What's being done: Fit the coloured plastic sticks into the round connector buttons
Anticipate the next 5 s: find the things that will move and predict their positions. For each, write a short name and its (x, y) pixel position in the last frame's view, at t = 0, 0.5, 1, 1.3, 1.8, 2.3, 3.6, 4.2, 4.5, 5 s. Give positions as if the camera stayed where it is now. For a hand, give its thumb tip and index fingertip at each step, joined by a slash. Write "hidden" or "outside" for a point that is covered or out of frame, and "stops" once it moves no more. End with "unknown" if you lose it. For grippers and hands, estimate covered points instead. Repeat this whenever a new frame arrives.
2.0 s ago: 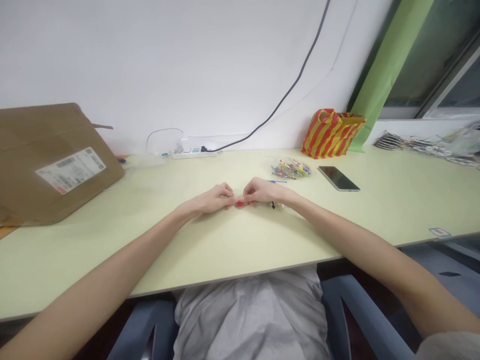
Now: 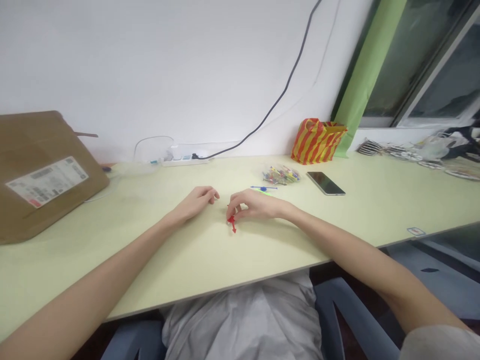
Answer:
red stick with round button: (232, 220) (249, 197) (248, 196) (238, 202) (242, 197) (237, 200) (227, 201) hidden hidden hidden
small clear plastic bag: hidden hidden hidden (216, 199) (224, 205) (228, 209) (223, 211) (220, 210) (222, 209) (221, 206)
left hand: (215, 194)/(218, 201) (212, 197)/(215, 201) (169, 194)/(176, 189) (214, 204)/(216, 194) (222, 218)/(226, 192) (229, 221)/(233, 193) (228, 223)/(232, 193) (226, 220)/(229, 190) (229, 223)/(234, 191) (229, 219)/(233, 188)
right hand: (235, 219)/(230, 222) (250, 203)/(253, 204) (248, 198)/(251, 199) (239, 204)/(241, 204) (243, 196)/(243, 200) (237, 198)/(234, 202) (240, 208)/(224, 207) (234, 211)/(225, 217) (231, 211)/(226, 209) (238, 209)/(230, 215)

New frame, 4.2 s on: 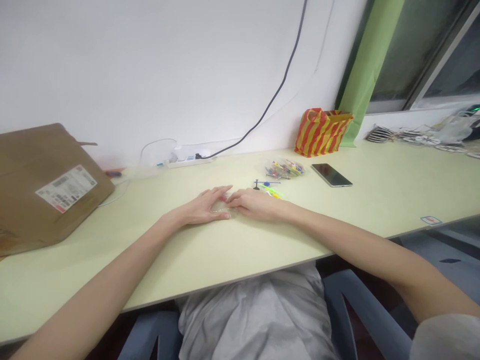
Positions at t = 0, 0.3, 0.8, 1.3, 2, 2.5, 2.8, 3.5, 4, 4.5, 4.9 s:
blue stick with round button: (267, 184) (267, 184) (267, 184) (264, 178) (260, 171) (238, 196) (226, 207) (229, 204) (223, 204) stops
small clear plastic bag: (224, 207) (226, 206) (225, 203) (230, 203) (233, 203) stops
right hand: (238, 208)/(230, 214) (235, 208)/(230, 206) (242, 205)/(234, 211) (249, 193)/(234, 195) (271, 167)/(269, 172) (247, 189)/(247, 194) (236, 202)/(234, 205) (243, 197)/(236, 203) (236, 199)/(237, 201) (271, 183)/(272, 184) (266, 181)/(260, 185)

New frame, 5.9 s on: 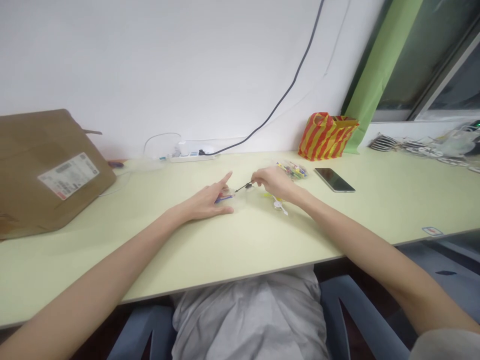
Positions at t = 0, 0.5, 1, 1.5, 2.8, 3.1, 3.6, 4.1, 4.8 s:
black stick with round button: (248, 186) (232, 202) (228, 204) (223, 204) (226, 207) (226, 207) (225, 202) (226, 203) (228, 205)
green stick with round button: (276, 192) (276, 192) (277, 191) (277, 190) (228, 205) (228, 206) (226, 202) (227, 203) (230, 206)
yellow stick with round button: (277, 198) (277, 198) (277, 198) (277, 198) (277, 198) (277, 198) (277, 198) (284, 199) (261, 182)
left hand: (234, 211)/(232, 172) (241, 216)/(240, 174) (239, 212)/(238, 172) (233, 212)/(234, 180) (241, 217)/(241, 179) (242, 215)/(242, 178) (238, 207)/(239, 185) (237, 205)/(238, 186) (239, 213)/(240, 177)
right hand: (262, 180)/(253, 185) (237, 199)/(239, 199) (245, 187)/(240, 188) (283, 194)/(274, 190) (240, 202)/(235, 207) (241, 201)/(236, 203) (273, 184)/(273, 184) (287, 200)/(285, 198) (267, 185)/(261, 187)

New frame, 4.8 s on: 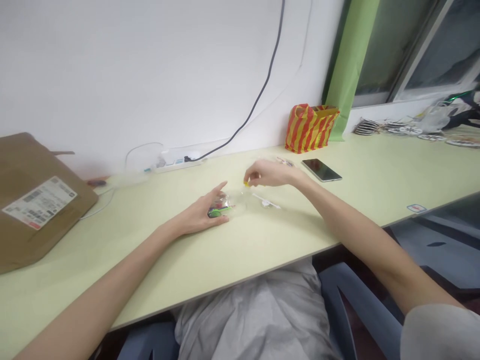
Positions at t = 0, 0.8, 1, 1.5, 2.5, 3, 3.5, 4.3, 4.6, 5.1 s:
black stick with round button: (211, 214) (211, 215) (210, 214) (210, 215) (203, 208) (206, 210) (206, 209) (211, 213) (211, 213) (205, 204)
green stick with round button: (215, 213) (217, 215) (215, 214) (219, 214) (212, 205) (214, 208) (214, 206) (218, 211) (219, 210) (210, 201)
yellow stick with round button: (247, 184) (223, 198) (219, 201) stops
white stick with round button: (265, 203) hidden hidden hidden (266, 202) (239, 187) (225, 199) (223, 204) (217, 205) (223, 207)
small clear plastic bag: (229, 205) (223, 206) (222, 206) (222, 206) (222, 199) (224, 200) (220, 201) (222, 205) (222, 205) (214, 195)
left hand: (228, 218)/(226, 181) (229, 218)/(222, 175) (228, 217)/(221, 175) (227, 222)/(225, 183) (220, 209)/(222, 188) (222, 213)/(222, 185) (223, 212)/(219, 181) (227, 217)/(226, 182) (228, 216)/(224, 183) (219, 202)/(215, 174)
right hand: (254, 185)/(248, 188) (231, 199)/(229, 202) (235, 201)/(227, 205) (237, 195)/(236, 199) (264, 203)/(274, 199) (239, 184)/(241, 184) (226, 193)/(226, 195) (226, 203)/(223, 206) (228, 200)/(230, 201) (221, 200)/(223, 194)

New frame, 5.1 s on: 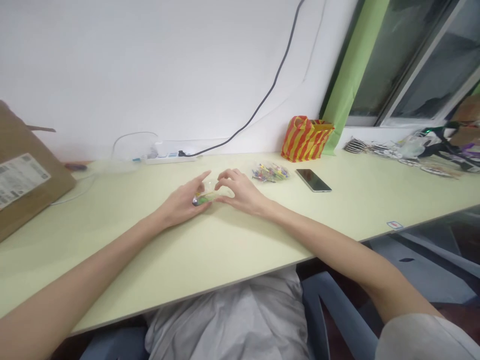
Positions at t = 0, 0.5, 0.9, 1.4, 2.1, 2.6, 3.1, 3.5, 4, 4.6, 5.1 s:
red stick with round button: hidden hidden hidden hidden (209, 193) (210, 203) (215, 203) (213, 205) (213, 205) (216, 209) (209, 209)
blue stick with round button: hidden hidden hidden hidden hidden (231, 219) (231, 215) (234, 222) (237, 222) (240, 222) (234, 224)
black stick with round button: (196, 202) (228, 204) (221, 198) (214, 191) (223, 199) (231, 213) (228, 213) (227, 219) (228, 218) (232, 219) (225, 220)
green stick with round button: (202, 200) (223, 199) (213, 196) (209, 190) (217, 191) (220, 204) (223, 204) (222, 208) (225, 208) (225, 210) (221, 211)
yellow stick with round button: (211, 200) (212, 202) (203, 201) (197, 193) (205, 202) (211, 220) (215, 218) (214, 223) (217, 223) (220, 225) (213, 224)
white stick with round button: (214, 207) (220, 211) hidden hidden (215, 205) (222, 218) (231, 212) (227, 217) (228, 220) (232, 222) (227, 220)
small clear plastic bag: (207, 194) (219, 202) (209, 189) (207, 191) (213, 199) (221, 210) (224, 209) (224, 213) (226, 214) (228, 216) (222, 217)
left hand: (211, 201)/(210, 172) (209, 190)/(199, 164) (219, 209)/(221, 190) (214, 196)/(206, 181) (206, 184)/(215, 189) (206, 183)/(212, 186) (202, 185)/(207, 184) (205, 188)/(205, 188) (214, 194)/(216, 197) (214, 194)/(215, 203) (211, 196)/(208, 204)
right hand: (214, 200)/(216, 194) (231, 173)/(230, 176) (220, 176)/(211, 160) (216, 192)/(218, 172) (219, 182)/(222, 188) (219, 181)/(217, 186) (230, 182)/(224, 182) (230, 181)/(222, 190) (215, 187)/(218, 188) (216, 189)/(219, 200) (218, 189)/(220, 197)

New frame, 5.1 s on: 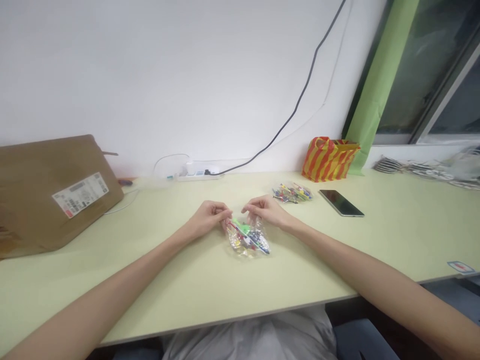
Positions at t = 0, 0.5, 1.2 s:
red stick with round button: (234, 226) (248, 202) hidden
black stick with round button: (248, 239) (265, 207) hidden
green stick with round button: (245, 229) (254, 199) hidden
yellow stick with round button: (237, 242) (249, 211) hidden
white stick with round button: (251, 239) (258, 208) hidden
small clear plastic bag: (246, 235) (254, 201) (294, 187)
left hand: (236, 213)/(232, 221) (229, 198)/(228, 204) (230, 202)/(232, 202)
right hand: (243, 206)/(244, 215) (254, 194)/(257, 200) (297, 178)/(299, 173)

